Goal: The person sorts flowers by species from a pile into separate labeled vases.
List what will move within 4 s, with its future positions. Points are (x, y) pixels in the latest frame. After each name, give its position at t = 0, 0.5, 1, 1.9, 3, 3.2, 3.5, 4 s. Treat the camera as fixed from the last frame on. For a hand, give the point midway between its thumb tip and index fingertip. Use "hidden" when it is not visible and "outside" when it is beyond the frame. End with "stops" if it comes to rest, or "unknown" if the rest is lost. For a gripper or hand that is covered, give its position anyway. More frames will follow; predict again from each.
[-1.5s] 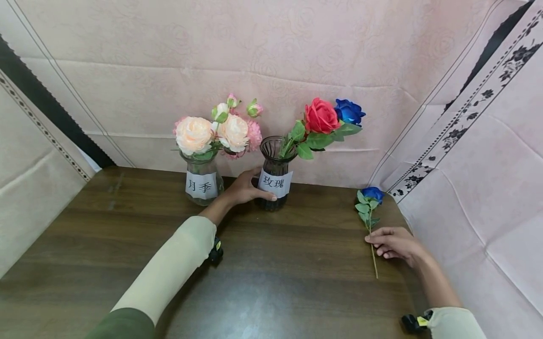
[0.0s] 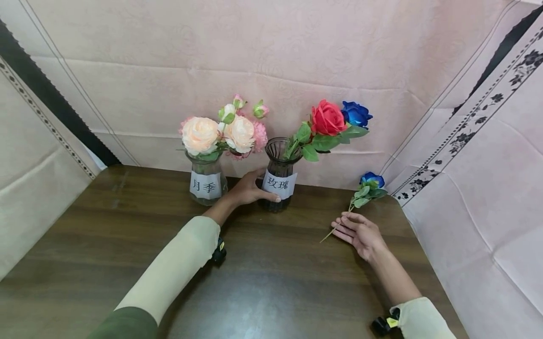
blue artificial rose with stem: (364, 193) (373, 184) (390, 178) (396, 153) (373, 138) (363, 140) (351, 140) (348, 141)
right hand: (339, 215) (343, 205) (350, 187) (348, 158) (318, 147) (307, 150) (300, 153) (298, 156)

